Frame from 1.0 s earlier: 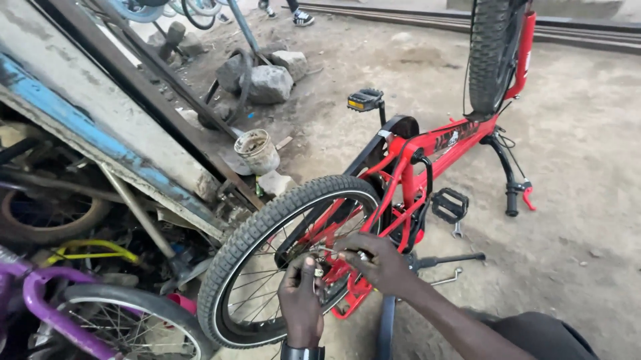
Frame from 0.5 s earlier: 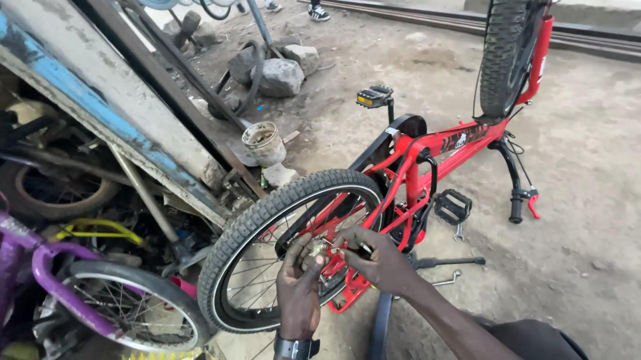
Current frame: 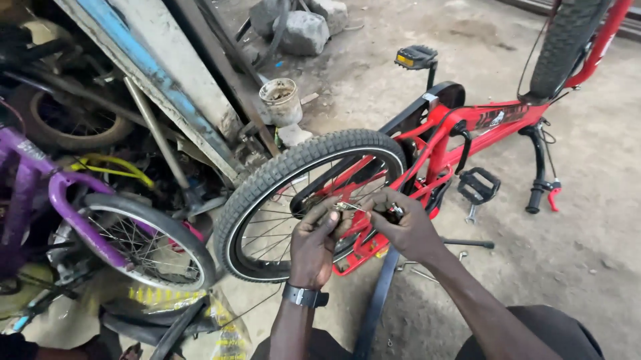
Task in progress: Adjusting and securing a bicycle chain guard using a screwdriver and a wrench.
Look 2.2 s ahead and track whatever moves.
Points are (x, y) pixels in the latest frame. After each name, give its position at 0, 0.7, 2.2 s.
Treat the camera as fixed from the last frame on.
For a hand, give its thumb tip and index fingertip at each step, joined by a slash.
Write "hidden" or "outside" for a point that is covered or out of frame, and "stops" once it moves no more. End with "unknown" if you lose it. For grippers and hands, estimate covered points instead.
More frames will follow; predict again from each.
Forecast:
small metal fitting with bolt: (340, 208) (344, 211) (343, 226)
small black and silver tool: (396, 210) (398, 212) (413, 196)
left hand: (336, 216)/(333, 200) (338, 221)/(338, 207) (355, 225)/(352, 227)
right hand: (369, 217)/(367, 209) (372, 220)/(369, 216) (396, 202)/(390, 196)

